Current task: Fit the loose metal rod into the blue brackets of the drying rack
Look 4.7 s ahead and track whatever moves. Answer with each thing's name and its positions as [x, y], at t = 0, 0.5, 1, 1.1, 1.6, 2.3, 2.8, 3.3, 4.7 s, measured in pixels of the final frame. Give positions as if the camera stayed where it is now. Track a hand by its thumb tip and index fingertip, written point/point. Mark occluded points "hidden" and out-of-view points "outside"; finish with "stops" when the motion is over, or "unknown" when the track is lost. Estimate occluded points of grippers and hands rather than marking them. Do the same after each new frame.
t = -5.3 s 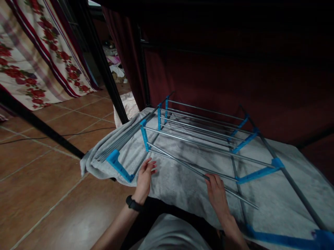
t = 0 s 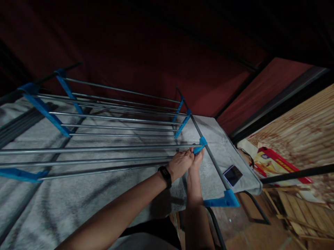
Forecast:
silver metal rod: [117, 160] [123, 159] [122, 158] [122, 158] [121, 156] [121, 156] [123, 155] [121, 157] [119, 155]
left hand: [189, 158]/[193, 154] [190, 156]/[192, 153] [189, 157]/[189, 157] [189, 157]/[189, 158] [191, 156]/[188, 156] [194, 154]/[191, 151] [193, 153]/[190, 151] [193, 153]/[189, 151] [188, 153]/[189, 150]
right hand: [198, 146]/[196, 150] [194, 147]/[194, 151] [198, 148]/[194, 151] [199, 153]/[195, 152] [189, 154]/[189, 154] [189, 152]/[189, 150] stops

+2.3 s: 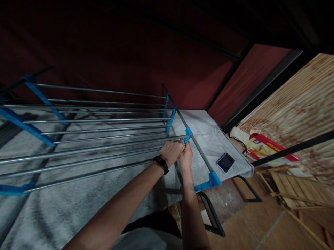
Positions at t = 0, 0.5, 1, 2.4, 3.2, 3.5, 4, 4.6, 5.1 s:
silver metal rod: [107, 158] [108, 157] [107, 158] [105, 157] [91, 159] [93, 160] stops
left hand: [184, 147]/[181, 145] [183, 146]/[181, 145] [183, 146]/[180, 144] [178, 147]/[180, 144] [168, 144]/[170, 137] [163, 142]/[168, 139] [165, 142]/[169, 140] [159, 124]/[160, 120] [151, 115]/[154, 111]
right hand: [179, 146]/[180, 144] [180, 146]/[180, 143] [180, 146]/[179, 144] [179, 146]/[179, 143] [184, 140]/[190, 130] [185, 140]/[188, 131] [184, 140]/[188, 131] [174, 157]/[183, 146] [199, 108]/[199, 104]

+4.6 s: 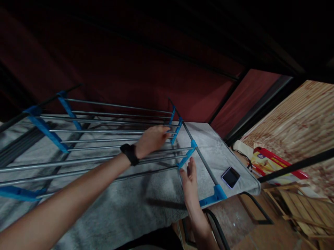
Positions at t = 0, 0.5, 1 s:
left hand: [169, 136]/[170, 133] [161, 128]/[164, 123] [165, 126]/[167, 129]
right hand: [183, 168]/[190, 158] [206, 123]/[206, 120] [181, 119]/[180, 120]

